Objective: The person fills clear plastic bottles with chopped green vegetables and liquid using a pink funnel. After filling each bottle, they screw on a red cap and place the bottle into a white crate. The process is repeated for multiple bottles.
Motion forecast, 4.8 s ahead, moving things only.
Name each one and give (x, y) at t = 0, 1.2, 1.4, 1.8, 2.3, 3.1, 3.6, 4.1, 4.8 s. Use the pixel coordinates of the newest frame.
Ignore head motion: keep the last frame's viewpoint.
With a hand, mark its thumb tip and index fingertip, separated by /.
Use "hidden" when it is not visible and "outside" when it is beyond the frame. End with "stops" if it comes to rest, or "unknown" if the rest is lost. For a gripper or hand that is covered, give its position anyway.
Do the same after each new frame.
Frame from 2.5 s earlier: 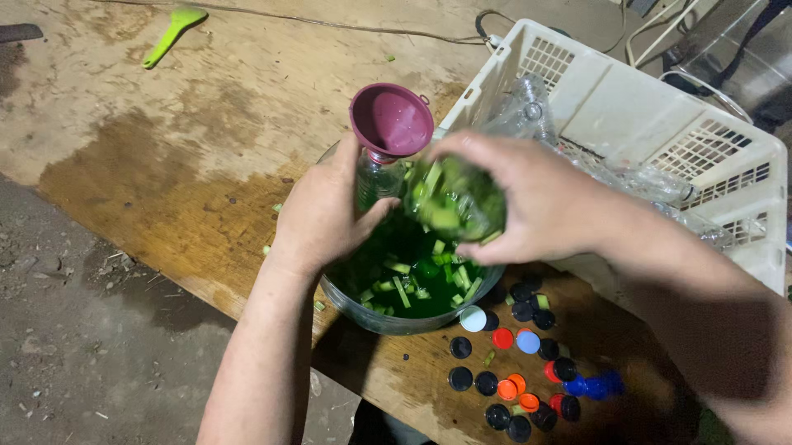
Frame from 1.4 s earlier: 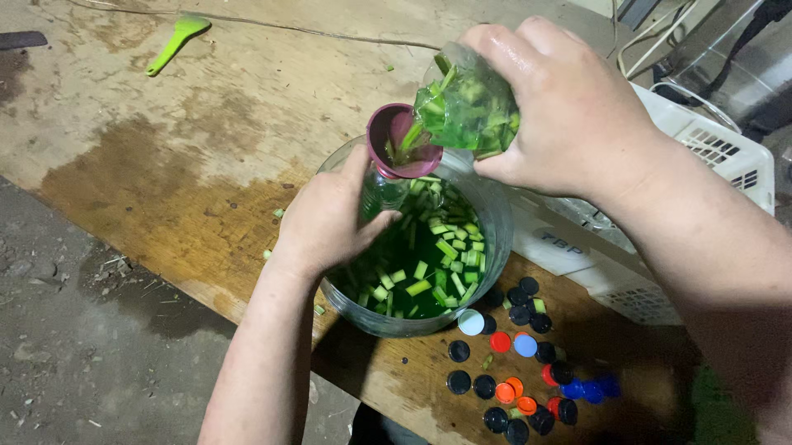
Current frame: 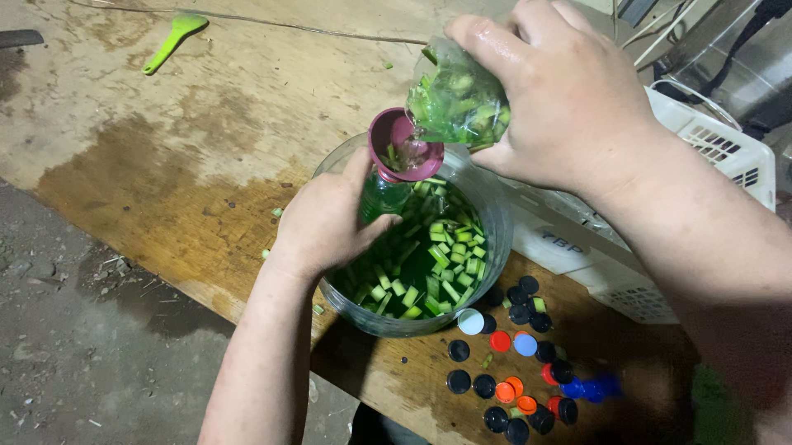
pink funnel: (406, 145) (390, 125) (391, 127) (398, 131) (401, 142) (397, 151) (387, 136) (402, 149) (457, 159)
clear plastic scoop cup: (458, 95) (455, 205) (442, 239) (438, 243) (474, 124) (468, 102) (427, 254) (426, 283) (426, 283)
left hand: (395, 221)/(374, 141) (399, 207)/(378, 133) (399, 209)/(377, 135) (399, 212)/(378, 143) (397, 221)/(377, 141) (396, 223)/(377, 143) (392, 214)/(370, 134) (398, 224)/(386, 143) (384, 227)/(416, 178)
right hand: (464, 139)/(456, 34) (458, 260)/(447, 170) (456, 286)/(424, 204) (452, 290)/(424, 211) (463, 166)/(489, 63) (476, 124)/(475, 39) (446, 302)/(412, 220) (419, 213)/(447, 113) (444, 190)/(492, 131)

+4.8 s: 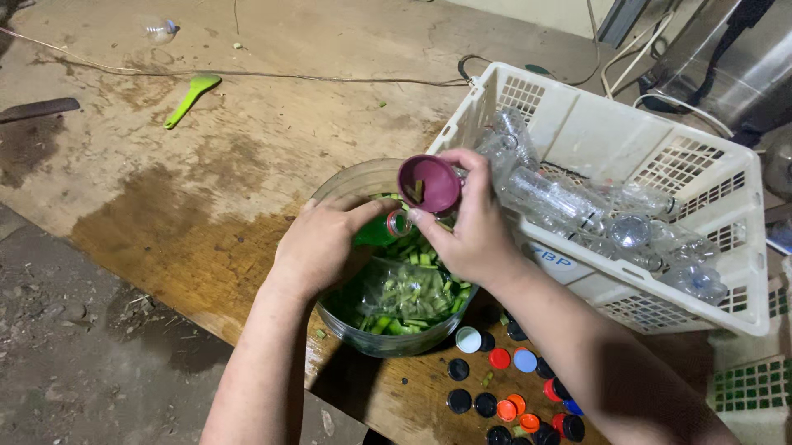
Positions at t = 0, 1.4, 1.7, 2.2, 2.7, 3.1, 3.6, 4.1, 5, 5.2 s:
pink funnel: (428, 184) (419, 215) (426, 230) stops
clear plastic bottle with red neck ring: (375, 229) (371, 214) (376, 215) (520, 283) (621, 418) (644, 417) outside outside outside outside
red bottle cap: (500, 358) (500, 358) (500, 358) (500, 358) (599, 356) (741, 353) outside outside outside outside
left hand: (369, 251)/(393, 204) (378, 232)/(369, 170) (390, 231)/(376, 163) (526, 308)/(525, 220) outside/(645, 359) (649, 444)/(668, 362) outside/(757, 420) outside outside outside
right hand: (416, 212)/(448, 157) (420, 248)/(433, 211) (435, 219)/(457, 201) (528, 329)/(535, 308) (530, 383)/(507, 355) (760, 392)/(762, 356) outside outside outside outside

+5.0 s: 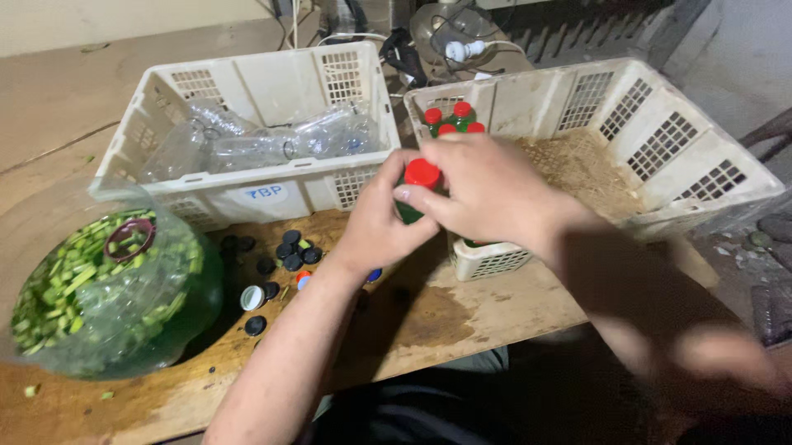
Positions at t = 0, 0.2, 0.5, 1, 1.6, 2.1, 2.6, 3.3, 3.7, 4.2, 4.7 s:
clear plastic bottle with red neck ring: (415, 200) (441, 167) (526, 94) (518, 118) (488, 137) (489, 138) (474, 112) stops
red bottle cap: (422, 173) (453, 133) (563, 47) (527, 89) (494, 119) (494, 122) (488, 115) (478, 103) stops
left hand: (440, 214)/(428, 164) (452, 191)/(453, 120) (498, 122)/(506, 62) (472, 111)/(480, 88) (481, 121)/(492, 107) (482, 130)/(489, 108) (426, 99)/(432, 59) (300, 144)/(305, 120) (300, 158)/(303, 141) (281, 137)/(278, 132) (299, 145)/(298, 145)
right hand: (403, 197)/(439, 177) (442, 156)/(469, 142) (540, 59)/(563, 44) (519, 101)/(529, 88) (492, 130)/(491, 118) (491, 136)/(498, 111) (468, 88)/(480, 56) (310, 133)/(310, 107) (302, 173)/(304, 152) (330, 164)/(307, 164) (323, 102)/(313, 89)

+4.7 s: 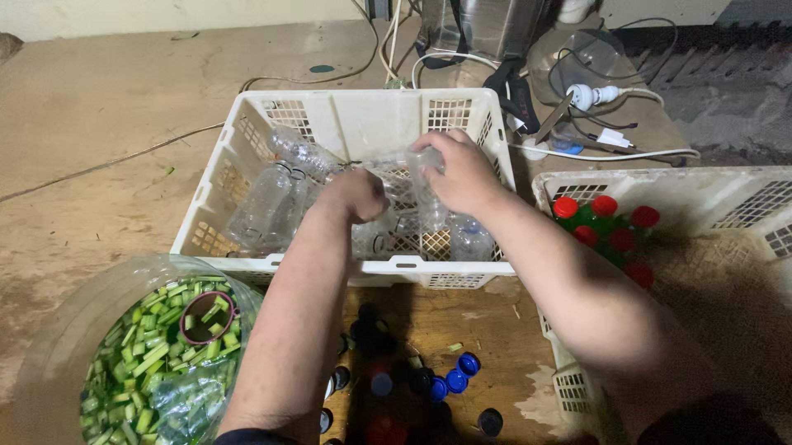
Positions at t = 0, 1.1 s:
left hand: (384, 204)/(381, 199) (355, 247)/(342, 237)

